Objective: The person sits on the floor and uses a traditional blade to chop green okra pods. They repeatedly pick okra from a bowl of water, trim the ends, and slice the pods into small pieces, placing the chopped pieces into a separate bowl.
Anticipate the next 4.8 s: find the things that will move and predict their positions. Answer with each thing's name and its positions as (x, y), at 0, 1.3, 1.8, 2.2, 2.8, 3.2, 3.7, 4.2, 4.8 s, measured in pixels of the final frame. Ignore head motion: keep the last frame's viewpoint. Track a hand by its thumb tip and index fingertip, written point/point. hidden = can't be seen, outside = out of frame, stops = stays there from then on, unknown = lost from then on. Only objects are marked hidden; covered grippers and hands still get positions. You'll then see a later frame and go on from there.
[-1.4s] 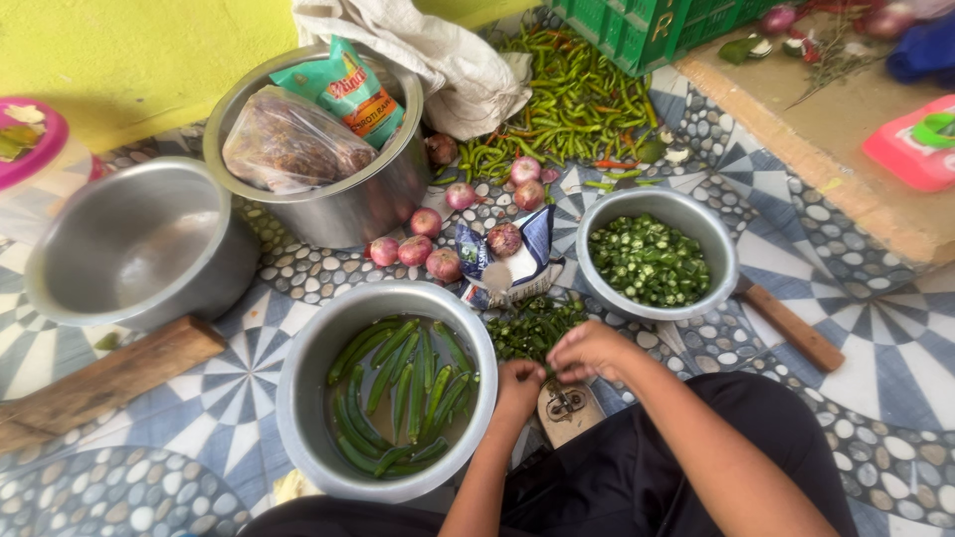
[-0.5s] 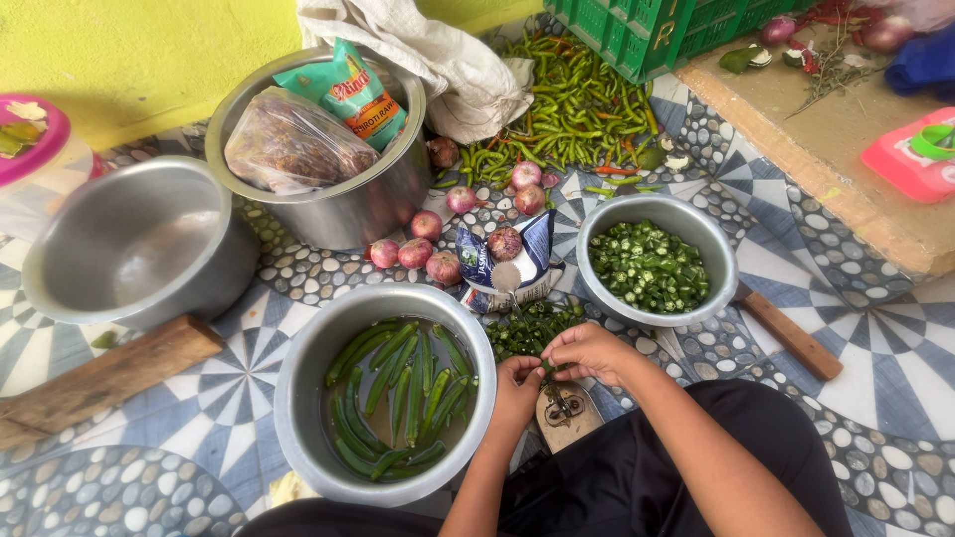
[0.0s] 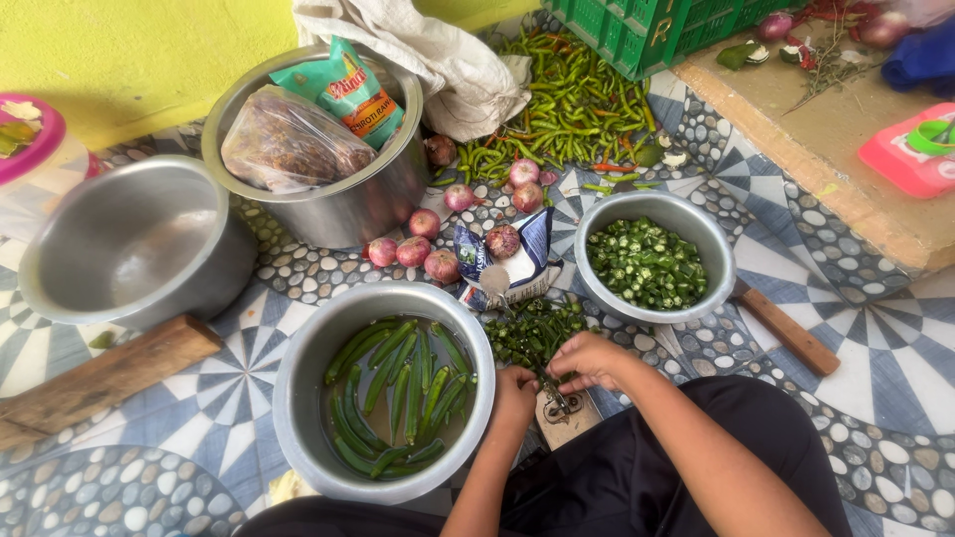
green okra pod: (546, 383) (536, 363) (542, 379) (536, 371) (530, 374) (534, 373) (539, 380) (533, 373) (540, 371)

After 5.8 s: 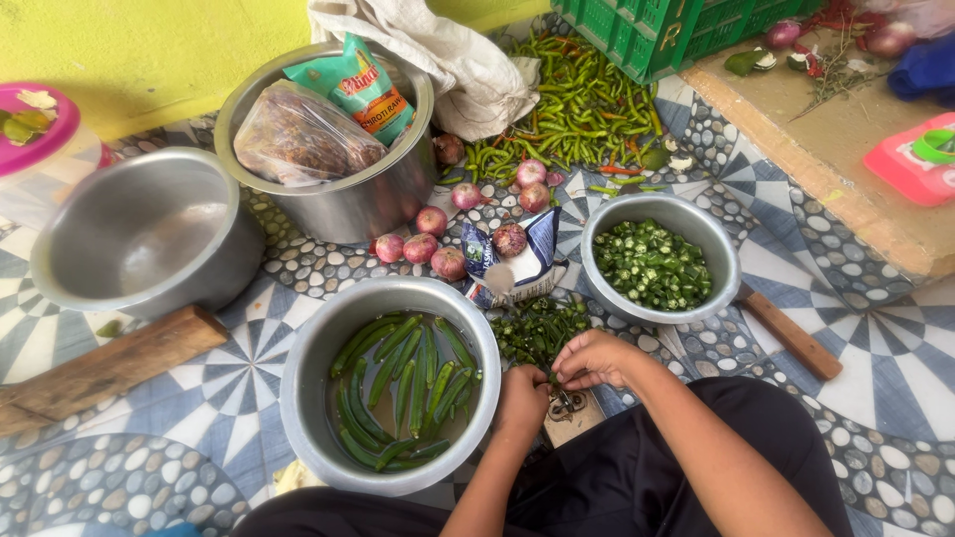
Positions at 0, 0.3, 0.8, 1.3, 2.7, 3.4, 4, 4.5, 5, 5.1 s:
left hand: (550, 387)/(545, 380) (543, 373)/(536, 361) (548, 376)/(548, 361) (549, 388)/(546, 380) (546, 370)/(541, 363) (549, 366)/(545, 364) (553, 383)/(547, 381) (550, 361)/(547, 359) (551, 367)/(547, 360) (551, 382)/(544, 376)

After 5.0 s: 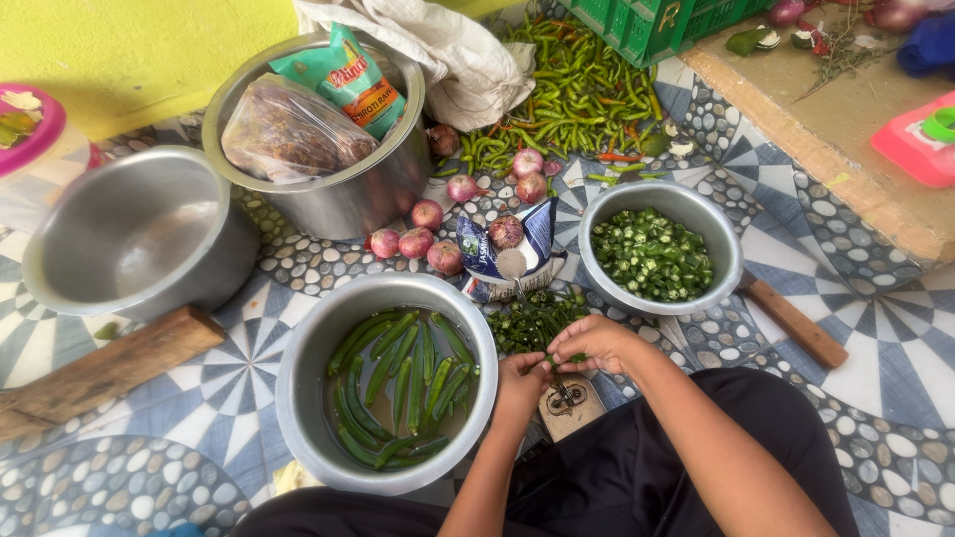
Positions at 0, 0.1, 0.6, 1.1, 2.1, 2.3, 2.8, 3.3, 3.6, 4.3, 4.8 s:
green okra pod: (549, 361) (552, 369) (549, 360) (551, 374) (537, 359) (528, 358) (539, 359) (531, 350) (539, 351) (544, 365) (548, 375)
handful of okra slices: hidden hidden hidden (581, 365) (656, 233) (663, 226) hidden hidden hidden hidden hidden
left hand: (549, 360)/(545, 352) (549, 375)/(543, 368) (554, 363)/(546, 354) (559, 380)/(547, 367) (543, 366)/(529, 349) (537, 361)/(524, 346) (535, 345)/(526, 345) (536, 351)/(530, 344) (542, 355)/(539, 347) (543, 366)/(541, 364) (547, 381)/(539, 374)
right hand: (557, 356)/(554, 352) (559, 360)/(557, 356) (557, 353)/(553, 348) (558, 364)/(557, 362) (658, 215)/(649, 211) (680, 219)/(670, 185) (656, 261)/(649, 247) (571, 321)/(564, 311) (555, 348)/(546, 340) (554, 358)/(551, 354) (556, 369)/(554, 366)

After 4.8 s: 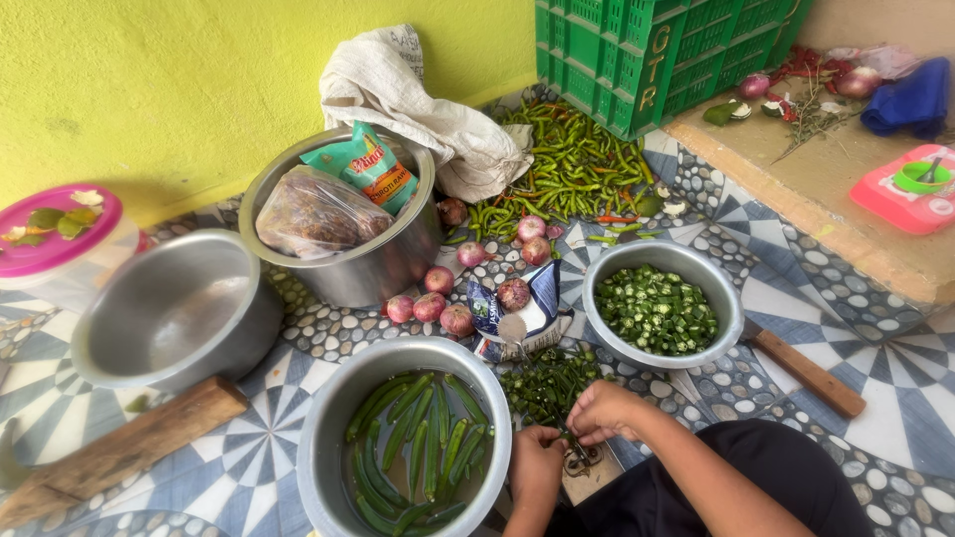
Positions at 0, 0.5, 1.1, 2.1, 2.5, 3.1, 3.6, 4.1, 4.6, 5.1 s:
green okra pod: (564, 436) (559, 417) (566, 432) (568, 431) (566, 417) (568, 426) (572, 435) hidden hidden hidden
left hand: (563, 442)/(555, 435) (557, 418)/(557, 412) (564, 431)/(562, 428) (566, 428)/(565, 423) (566, 419)/(566, 414) (566, 423)/(562, 423) (566, 440)/(569, 439) (545, 407)/(534, 403) (566, 448)/(558, 439) (420, 484)/(394, 474)
right hand: (572, 430)/(569, 427) (570, 411)/(562, 408) (571, 425)/(567, 423) (572, 424)/(569, 421) (571, 411)/(565, 406) (574, 421)/(573, 419) (577, 423)/(573, 421) (573, 409)/(568, 402) (699, 265)/(697, 243) (665, 329)/(655, 310)

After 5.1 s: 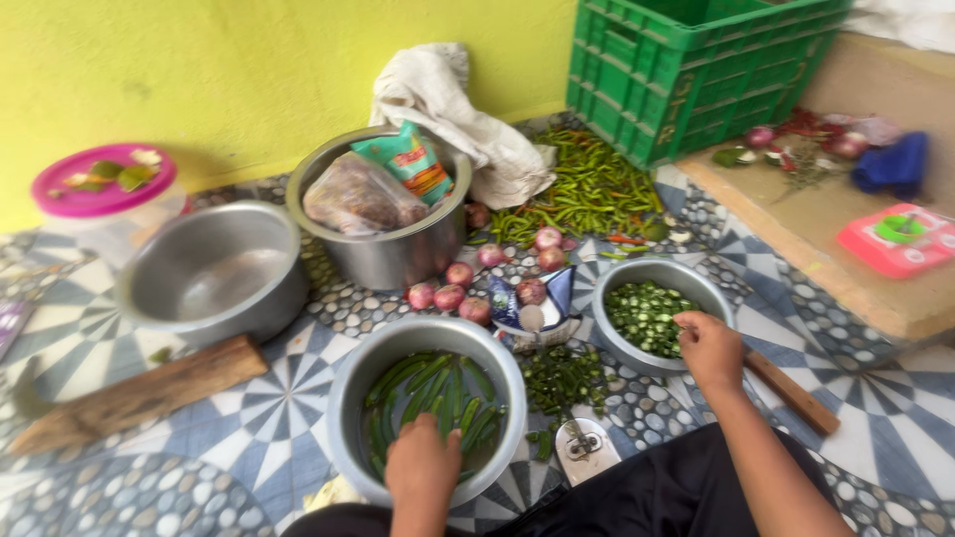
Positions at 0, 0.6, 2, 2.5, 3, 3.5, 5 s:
green okra pod: hidden hidden hidden (459, 396) (488, 383) (571, 413) (577, 416)
left hand: (456, 436)/(431, 426) (460, 459)/(445, 450) (470, 433)/(423, 407) (480, 420)/(439, 397) (495, 390)/(487, 372) (575, 430)/(568, 422) (566, 430)/(571, 421)
right hand: (684, 333)/(676, 315) (452, 439)/(441, 419) (463, 417)/(469, 410) (455, 380)/(456, 394) (509, 373)/(508, 365) (587, 406)/(584, 403) (584, 412)/(581, 413)

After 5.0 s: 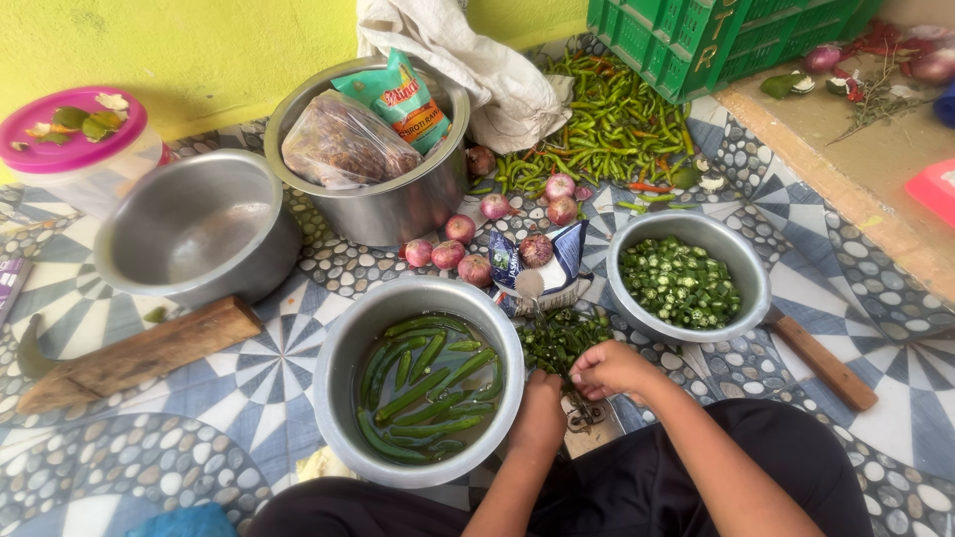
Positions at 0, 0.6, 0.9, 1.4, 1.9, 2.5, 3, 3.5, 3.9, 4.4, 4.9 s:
left hand: (552, 398)/(559, 388) (562, 378)/(564, 366) (564, 388)/(563, 378) (566, 376)/(561, 370) (566, 377)/(565, 365) (566, 389)/(565, 379) (570, 382)/(567, 372) (570, 377)/(570, 365) (566, 378)/(564, 367) (567, 388)/(566, 378) (572, 374)/(567, 366)

